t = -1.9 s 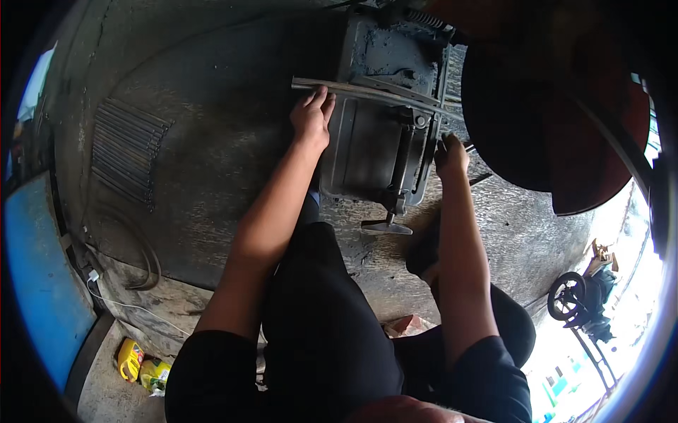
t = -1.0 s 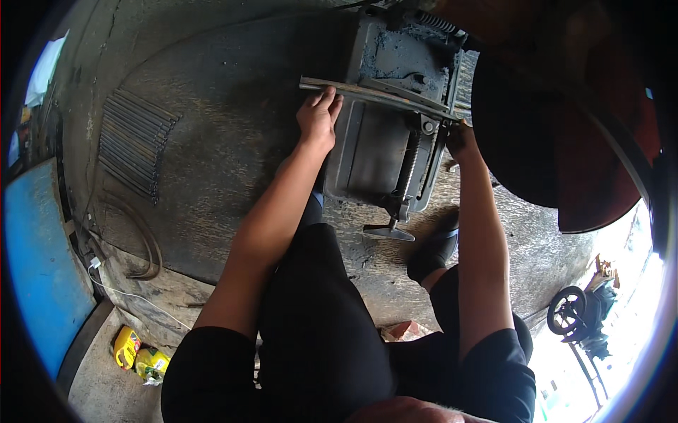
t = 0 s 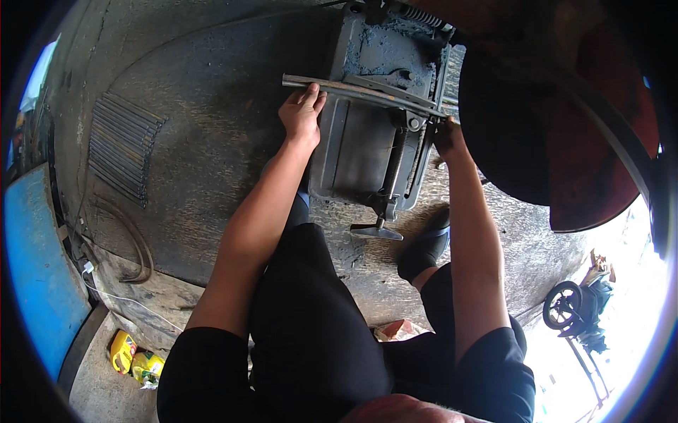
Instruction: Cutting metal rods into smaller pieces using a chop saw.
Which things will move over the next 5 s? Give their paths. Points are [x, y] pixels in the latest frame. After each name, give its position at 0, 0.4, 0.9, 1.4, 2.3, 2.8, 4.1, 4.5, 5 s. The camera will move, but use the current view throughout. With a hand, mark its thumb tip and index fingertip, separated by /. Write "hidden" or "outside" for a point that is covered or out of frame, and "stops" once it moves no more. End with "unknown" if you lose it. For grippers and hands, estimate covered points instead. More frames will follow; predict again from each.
orange chop saw head with blade guard: [553, 114] [553, 114] [553, 114] [553, 114] [553, 114] [578, 133] [545, 178] [530, 168] [525, 159]
right hand: [448, 117]/[444, 117] [476, 113]/[471, 109] [475, 120]/[472, 115] [471, 123]/[471, 114] [482, 102]/[490, 84] [598, 112]/[600, 82] [545, 240]/[598, 180] [535, 248]/[593, 193] [532, 251]/[586, 196]

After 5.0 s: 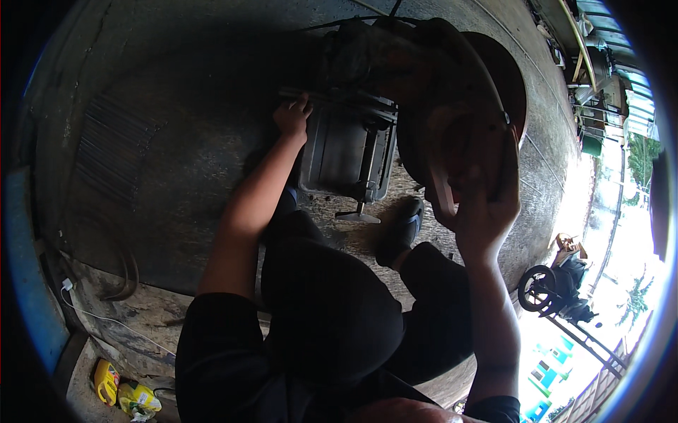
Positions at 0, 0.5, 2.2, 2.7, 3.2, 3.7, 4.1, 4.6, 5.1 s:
orange chop saw head with blade guard: [458, 116] [451, 120] stops
metal rod: [331, 95] [320, 91] [304, 88] [304, 89] [320, 91] [313, 90] [318, 80] [316, 81] [306, 83]
right hand: [478, 171]/[504, 133] [453, 189]/[487, 156] [450, 196]/[483, 169] [449, 196]/[483, 170] [445, 196]/[478, 167] [448, 198]/[480, 167] [447, 202]/[480, 172] stops

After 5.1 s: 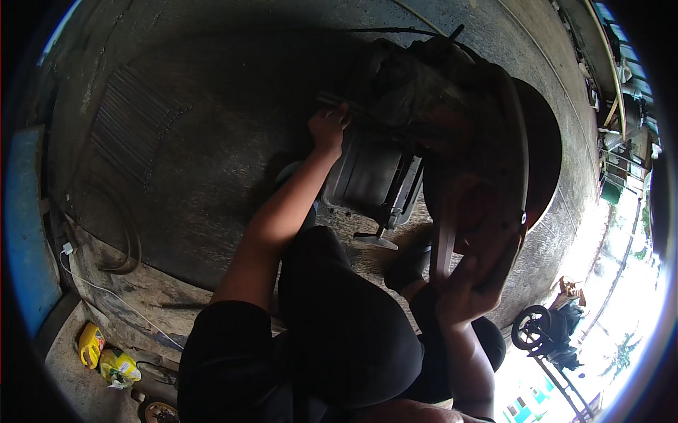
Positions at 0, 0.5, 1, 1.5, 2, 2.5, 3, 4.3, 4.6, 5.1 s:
orange chop saw head with blade guard: [487, 164] [490, 170] [502, 168] [488, 171] [489, 171] [490, 174] [510, 194] [520, 209] [522, 208] [520, 214]
metal rod: [359, 115] [366, 119] [364, 119] [363, 119] [361, 119] [354, 123] [302, 112] [318, 130] [285, 128] [266, 166]
metal rod: [360, 110] [367, 112] [365, 112] [363, 111] [361, 111] [354, 115] [380, 127] stops
left hand: [344, 106]/[343, 106] [346, 105]/[343, 104] [340, 107]/[336, 106] [340, 110]/[337, 104] [338, 114]/[346, 105] [323, 109]/[328, 106] [243, 100]/[245, 101] [307, 120]/[303, 100] [282, 127]/[277, 106] [292, 143]/[289, 137]
right hand: [478, 258]/[517, 235] [479, 258]/[518, 233] [471, 256]/[510, 229] [478, 250]/[516, 229] [478, 250]/[517, 231] [475, 251]/[516, 229] [474, 247]/[517, 224] [466, 247]/[512, 223] stops

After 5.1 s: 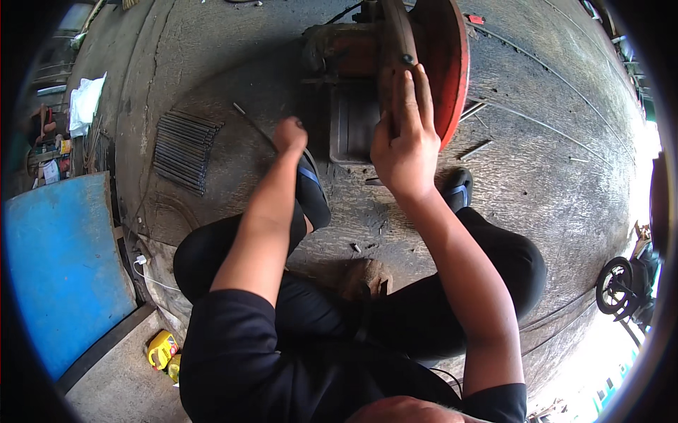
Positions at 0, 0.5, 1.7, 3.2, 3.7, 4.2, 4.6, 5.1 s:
orange chop saw head with blade guard: [416, 61] [440, 83] [428, 91] [421, 75] stops
left hand: [300, 126]/[297, 123] [365, 169]/[371, 169] [396, 194]/[394, 190] [410, 198]/[401, 192] [378, 163]/[384, 168] [361, 168]/[369, 170] [376, 170]/[381, 168] [390, 185]/[393, 179]
right hand: [394, 116]/[409, 69] [383, 115]/[406, 69] [383, 110]/[410, 61] [373, 113]/[400, 64] [372, 116]/[397, 66] [369, 114]/[393, 65] unknown

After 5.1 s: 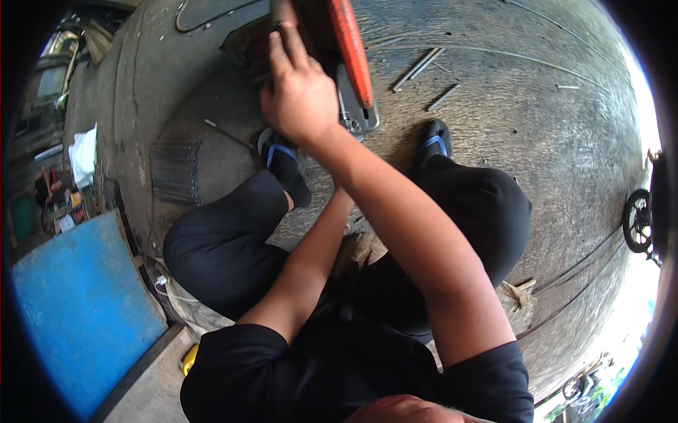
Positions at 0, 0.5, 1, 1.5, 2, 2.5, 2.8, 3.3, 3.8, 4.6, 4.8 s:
orange chop saw head with blade guard: [316, 37] [331, 45] [328, 42] [325, 34] [311, 28] [306, 34] [292, 35] [326, 21] [312, 22] [308, 22] [323, 18]
metal vise screw with T-handle: [352, 152] [353, 156] [358, 146] [358, 146] [362, 143] [372, 142] [357, 145] [367, 138] [367, 142] [361, 142] [368, 140]
left hand: [366, 156]/[371, 150] [353, 153]/[364, 149] [362, 146]/[364, 145] [348, 147]/[352, 144] [364, 144]/[364, 146] [364, 147]/[371, 144] [358, 145]/[359, 144] [362, 138]/[372, 138] [358, 134]/[370, 134] [360, 143]/[358, 142] [360, 143]/[375, 142]
right hand: [278, 86]/[283, 37] [287, 83]/[296, 33] [280, 80]/[288, 29] [281, 75]/[280, 33] [288, 74]/[286, 32] [289, 68]/[292, 29] [268, 42]/[265, 3] [262, 3]/outside outside outside outside

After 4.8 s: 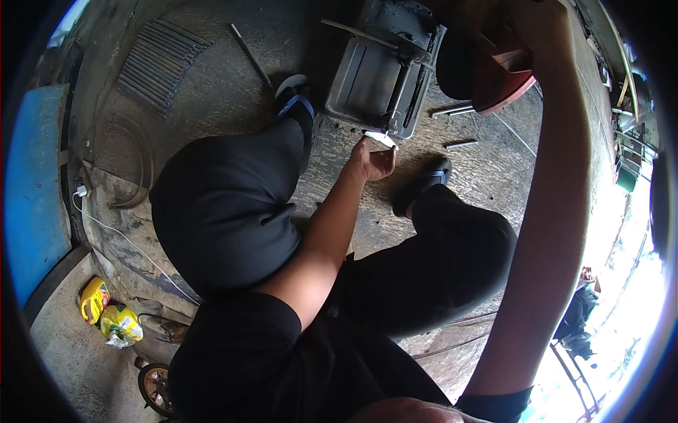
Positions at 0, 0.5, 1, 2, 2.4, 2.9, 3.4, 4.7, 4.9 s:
orange chop saw head with blade guard: [495, 55] [489, 57] [489, 60] [488, 61] [486, 61] [504, 43] stops
metal vise screw with T-handle: [379, 139] [374, 140] [374, 139] [375, 139] [370, 139] [371, 144] [359, 140] [370, 147] [360, 146]
left hand: [370, 137]/[385, 144] [370, 142]/[364, 138] [356, 138]/[364, 142] [389, 147]/[378, 134] [364, 133]/[355, 128] [346, 120]/[354, 122] [346, 121]/[350, 122] [353, 111]/[360, 121] [347, 108]/[348, 119]
right hand: outside outside outside outside [549, 56]/[558, 52] [393, 153]/[388, 154] [389, 149]/[387, 152] [385, 155]/[389, 153] [378, 150]/[380, 148]

